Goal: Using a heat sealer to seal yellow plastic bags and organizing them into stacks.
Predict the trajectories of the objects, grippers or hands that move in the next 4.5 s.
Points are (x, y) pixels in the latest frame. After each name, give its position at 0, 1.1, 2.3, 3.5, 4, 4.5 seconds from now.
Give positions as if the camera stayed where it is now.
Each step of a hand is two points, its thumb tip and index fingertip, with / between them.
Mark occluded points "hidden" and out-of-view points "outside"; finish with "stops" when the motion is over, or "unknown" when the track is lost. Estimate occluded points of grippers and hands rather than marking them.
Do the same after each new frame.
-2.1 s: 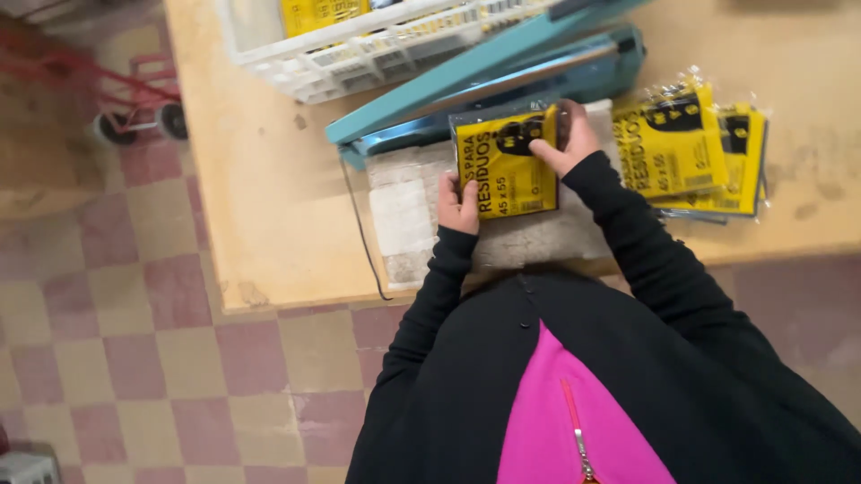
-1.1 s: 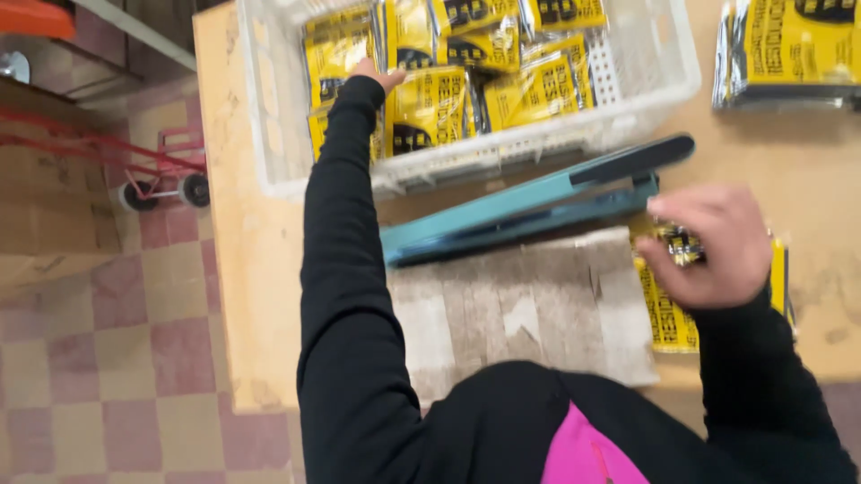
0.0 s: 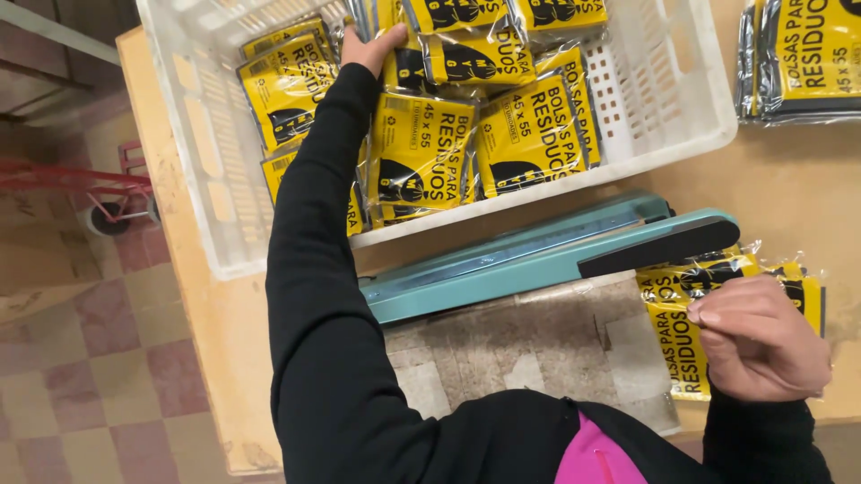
bunch of yellow packets: (383, 27) hidden (355, 322) (335, 367) stops
yellow packet of trash bags: hidden hidden (357, 300) (529, 293) (531, 304) (599, 382)
right hand: (701, 318)/(712, 310) (441, 359)/(430, 279) (357, 283)/(345, 259) (573, 221)/(568, 223) (574, 233)/(577, 226) (679, 359)/(679, 358)

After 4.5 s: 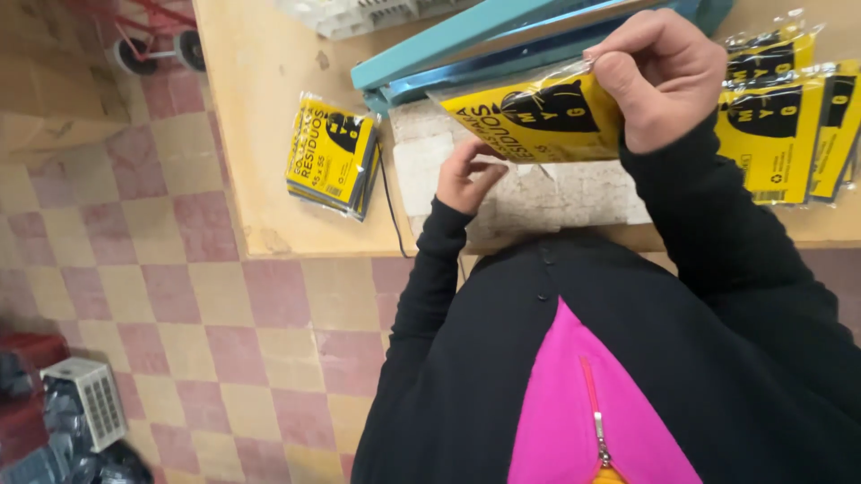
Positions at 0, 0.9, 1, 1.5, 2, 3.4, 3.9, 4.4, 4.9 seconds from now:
teal heat sealer: (538, 34) (538, 34) (538, 34) (538, 34) (523, 35) (521, 57) (525, 45) (540, 34) (540, 34)
yellow packet of trash bags: (538, 118) (534, 140) (524, 133) (500, 111) (499, 109) (506, 117) (506, 117) (513, 106) (702, 112)
yellow packet of trash bags: hidden hidden hidden hidden hidden hidden (446, 199) (474, 192) (481, 194)
left hand: (501, 163)/(500, 137) (467, 122)/(470, 116) (464, 106)/(464, 102) (442, 82)/(428, 94) (439, 85)/(431, 94) unknown
right hand: (601, 55)/(603, 62) (575, 62)/(572, 62) (565, 49)/(564, 48) (544, 36)/(562, 34) (480, 11)/outside (492, 40)/(519, 23) (514, 47)/(530, 38) (537, 83)/(561, 64) (755, 84)/(793, 47)

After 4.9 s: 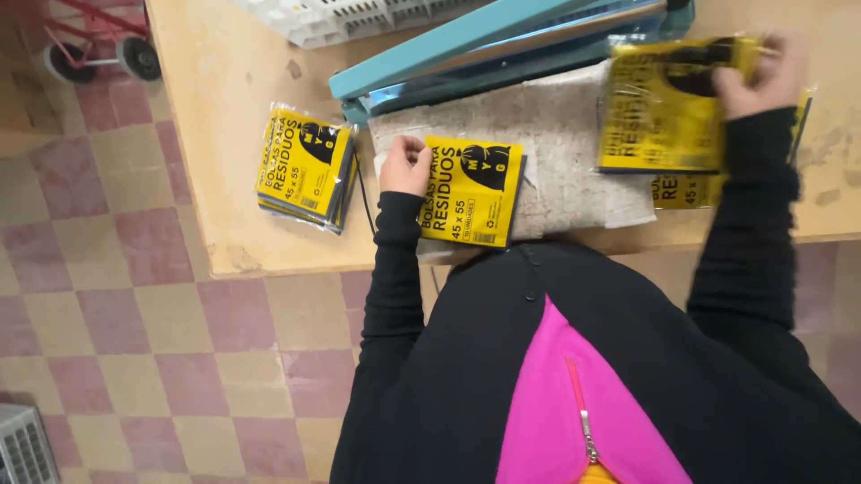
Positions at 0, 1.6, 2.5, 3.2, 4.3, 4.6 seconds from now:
teal heat sealer: (518, 38) (498, 57) (496, 64) (497, 29) (498, 43) (498, 43)
yellow packet of trash bags: (470, 191) (489, 128) (690, 121) stops
yellow packet of trash bags: (303, 161) (303, 161) (310, 165) (293, 151) (531, 174) (493, 132)
left hand: (427, 149)/(419, 149) (434, 99)/(426, 109) (279, 134)/(270, 135) (248, 127)/(244, 124) (464, 170)/(465, 161) (433, 109)/(429, 109)
right hand: (718, 78)/(749, 43) (466, 47)/(498, 29) (479, 54)/(504, 39) (472, 11)/outside (607, 157)/(608, 101) (537, 68)/(541, 68)

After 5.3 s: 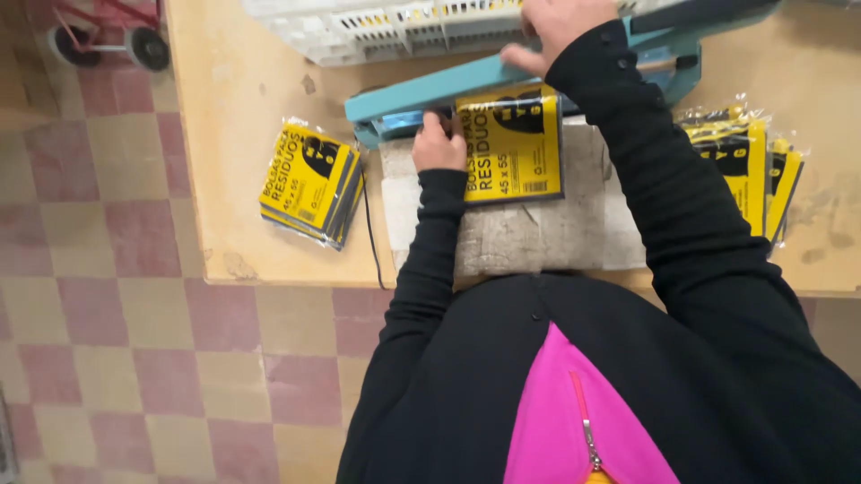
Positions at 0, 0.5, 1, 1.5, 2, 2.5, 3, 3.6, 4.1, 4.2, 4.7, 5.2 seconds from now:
teal heat sealer: (531, 73) (522, 88) (524, 89) (538, 67) (460, 58) stops
yellow packet of trash bags: (510, 145) (502, 147) (505, 144) (531, 134) (640, 183) (687, 65) (687, 65) (687, 65) (687, 65) (687, 65) (679, 135) (647, 108)
left hand: (457, 118)/(444, 123) (457, 123)/(443, 127) (479, 130)/(454, 120) (491, 124)/(476, 122) (633, 158)/(634, 148) (636, 173)/(633, 138) (594, 135)/(591, 107) (514, 116)/(512, 99) (562, 209)/(563, 190) (560, 219)/(562, 202) (666, 202)/(663, 171) (656, 176)/(632, 174)
right hand: (507, 42)/(535, 27) (503, 76)/(528, 52) (506, 75)/(531, 52) (523, 62)/(544, 41) (643, 163)/(645, 125) (793, 146)/outside unknown

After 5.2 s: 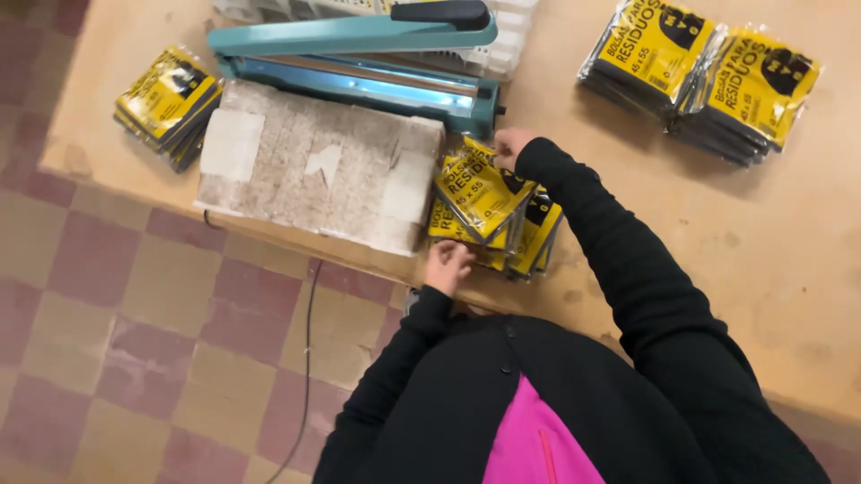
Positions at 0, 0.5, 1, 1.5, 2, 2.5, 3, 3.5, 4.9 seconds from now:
yellow packet of trash bags: hidden hidden (479, 189) (479, 189) (479, 189) (479, 189) (473, 194) (506, 219) (655, 227)
yellow packet of trash bags: (482, 186) (489, 209) (627, 244) (649, 246) (664, 239) (667, 243) (651, 238) (651, 238) hidden
left hand: (467, 247)/(457, 237) (466, 227)/(445, 227) (580, 241)/(568, 205) (671, 262)/(673, 220) (679, 264)/(683, 217) (642, 259)/(650, 214) (448, 243)/(449, 247) (493, 238)/(479, 222) (673, 244)/(675, 209)
right hand: (496, 159)/(502, 148) (522, 194)/(524, 188) (649, 247)/(655, 246) (665, 262)/(683, 262) (675, 260)/(693, 260) (687, 257)/(699, 247) (479, 181)/(481, 150) (519, 199)/(520, 165) (667, 241)/(672, 245)

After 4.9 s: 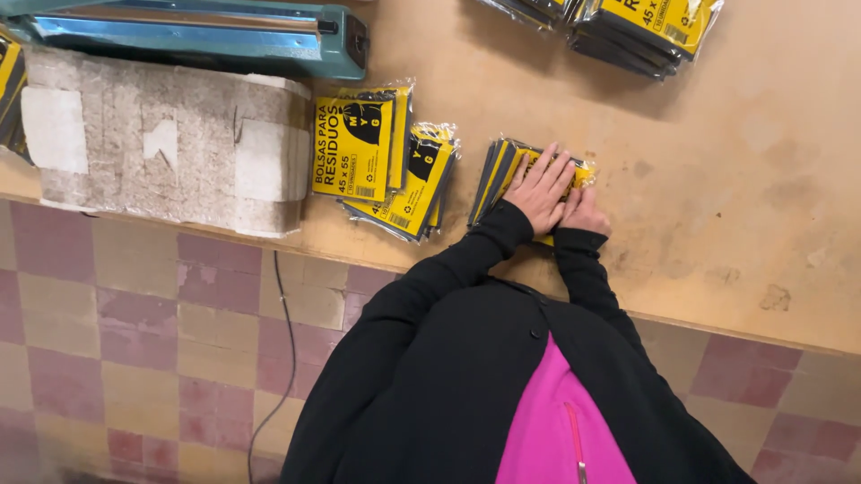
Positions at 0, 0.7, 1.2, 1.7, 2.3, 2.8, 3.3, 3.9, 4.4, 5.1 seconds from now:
yellow packet of trash bags: (541, 188) (540, 201) (498, 225) (498, 225) hidden hidden hidden hidden hidden hidden
small stack of yellow packets: (355, 147) (355, 147) (380, 155) (402, 157) (533, 204) (533, 192) (541, 186) (537, 188) (530, 189) (515, 202)
left hand: (566, 199)/(569, 160) (532, 178)/(539, 152) (412, 211)/(380, 178) (395, 183)/(367, 159) (500, 195)/(483, 176) (497, 192)/(485, 171) (502, 181)/(489, 154) (491, 175)/(483, 160) (402, 169)/(376, 153) (383, 160)/(371, 147)
right hand: (574, 186)/(581, 189) (580, 183)/(589, 184) (392, 124)/(407, 96) (410, 138)/(420, 128) (565, 205)/(579, 200) (485, 235)/(517, 169) (489, 233)/(523, 163) (488, 235)/(523, 163) (493, 235)/(524, 162) (439, 201)/(450, 142)

